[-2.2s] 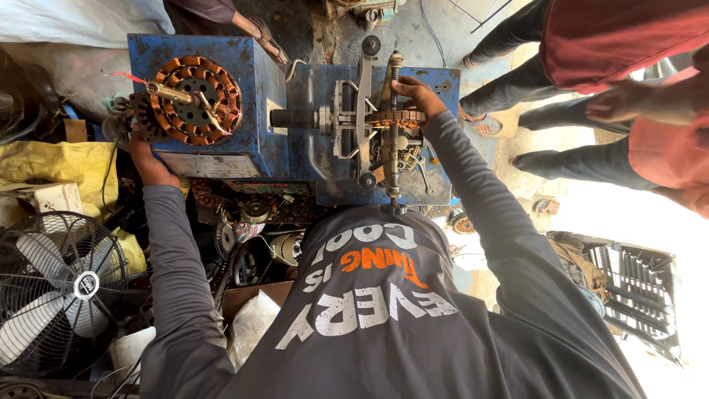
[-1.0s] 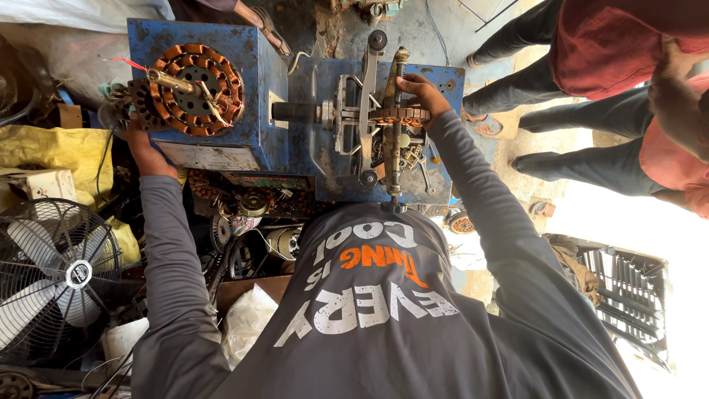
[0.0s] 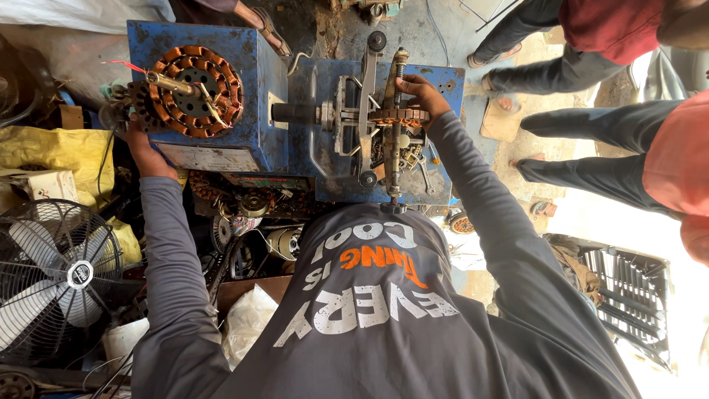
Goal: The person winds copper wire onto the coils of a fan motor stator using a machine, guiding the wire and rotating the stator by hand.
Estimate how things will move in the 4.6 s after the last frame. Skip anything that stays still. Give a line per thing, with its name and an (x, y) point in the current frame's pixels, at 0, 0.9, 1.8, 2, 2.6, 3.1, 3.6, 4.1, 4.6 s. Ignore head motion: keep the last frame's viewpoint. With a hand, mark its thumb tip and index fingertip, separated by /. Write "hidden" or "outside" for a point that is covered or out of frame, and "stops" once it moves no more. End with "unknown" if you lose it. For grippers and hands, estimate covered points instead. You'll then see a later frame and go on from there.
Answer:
left hand: (133, 119)/(143, 106) (119, 125)/(128, 105) (119, 124)/(126, 104) (121, 124)/(126, 102) (122, 124)/(125, 104) (121, 123)/(127, 102) (105, 125)/(125, 98) (89, 123)/(107, 98) (111, 124)/(121, 94)
right hand: (400, 80)/(398, 79) (394, 82)/(392, 77) (391, 82)/(390, 77) (392, 81)/(390, 77) (393, 81)/(390, 77) (393, 81)/(390, 77) (387, 82)/(387, 72) (378, 76)/(375, 72) (381, 81)/(384, 73)

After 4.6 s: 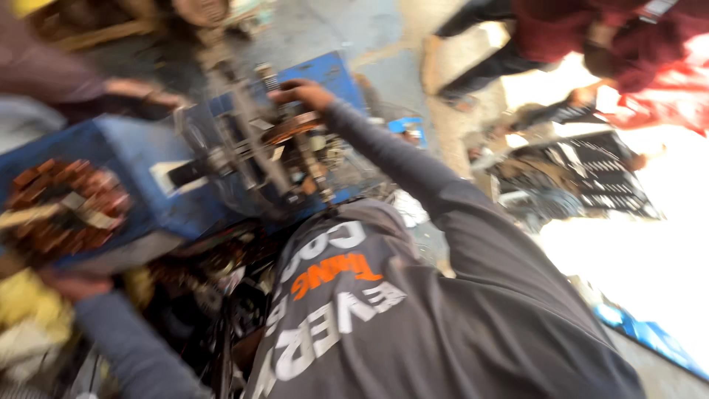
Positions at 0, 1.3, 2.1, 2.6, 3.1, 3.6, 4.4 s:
copper-wound fan stator on a long shaft: (292, 127) hidden hidden (274, 131) (274, 131) (297, 127) hidden
left hand: (32, 254)/(32, 221) (60, 257)/(56, 236) unknown

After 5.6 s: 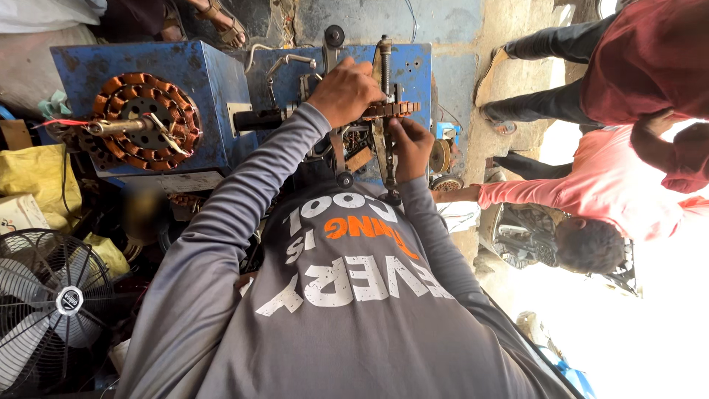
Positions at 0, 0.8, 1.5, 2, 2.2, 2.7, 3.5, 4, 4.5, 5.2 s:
copper-wound fan stator on a long shaft: (390, 109) (390, 112) (390, 112) (377, 124) (359, 127) (353, 126) (312, 135) (312, 123) (324, 123) (358, 126)
left hand: (374, 94)/(381, 98) (371, 95)/(365, 102) (373, 96)/(367, 98) (373, 83)/(372, 80) (370, 74)/(373, 74) (356, 67)/(364, 58) (360, 72)/(370, 62) (364, 74)/(371, 65) (369, 77)/(369, 68) (21, 211)/outside
right hand: (395, 123)/(393, 123) (393, 124)/(390, 124) (391, 121)/(390, 122) (423, 104)/(409, 96) (410, 100)/(404, 101) (395, 107)/(398, 100) (372, 117)/(358, 113) (367, 114)/(353, 112) (360, 115)/(353, 111) (416, 56)/(398, 65)

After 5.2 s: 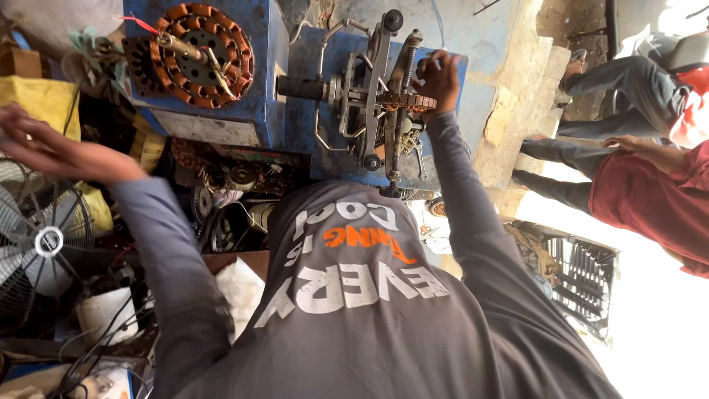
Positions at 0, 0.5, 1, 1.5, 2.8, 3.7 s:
copper-wound fan stator on a long shaft: (404, 102) (406, 98) (387, 90) (395, 94) (393, 94) (412, 102)
left hand: (45, 121)/(7, 113) (91, 76)/(97, 66) (216, 139)/(212, 133) (277, 143)/(292, 135) (291, 148)/(295, 147) (115, 76)/(107, 58)
right hand: (455, 59)/(436, 64) (436, 56)/(427, 64) (398, 72)/(403, 48) (390, 70)/(396, 60) (392, 69)/(396, 52) (408, 74)/(409, 58)

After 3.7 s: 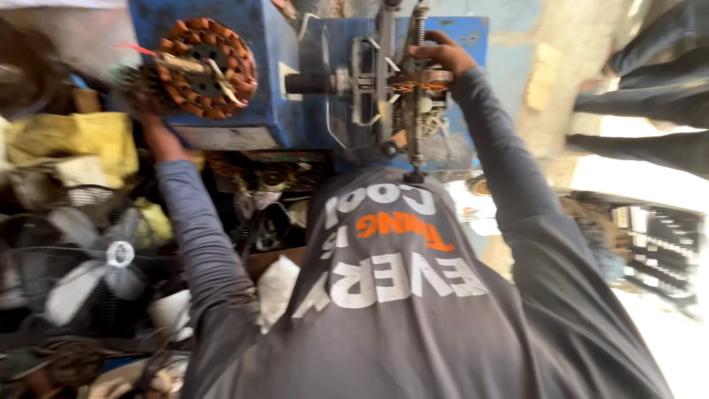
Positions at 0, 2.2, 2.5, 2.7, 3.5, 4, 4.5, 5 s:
copper-wound fan stator on a long shaft: (419, 82) hidden (400, 74) (405, 69) stops

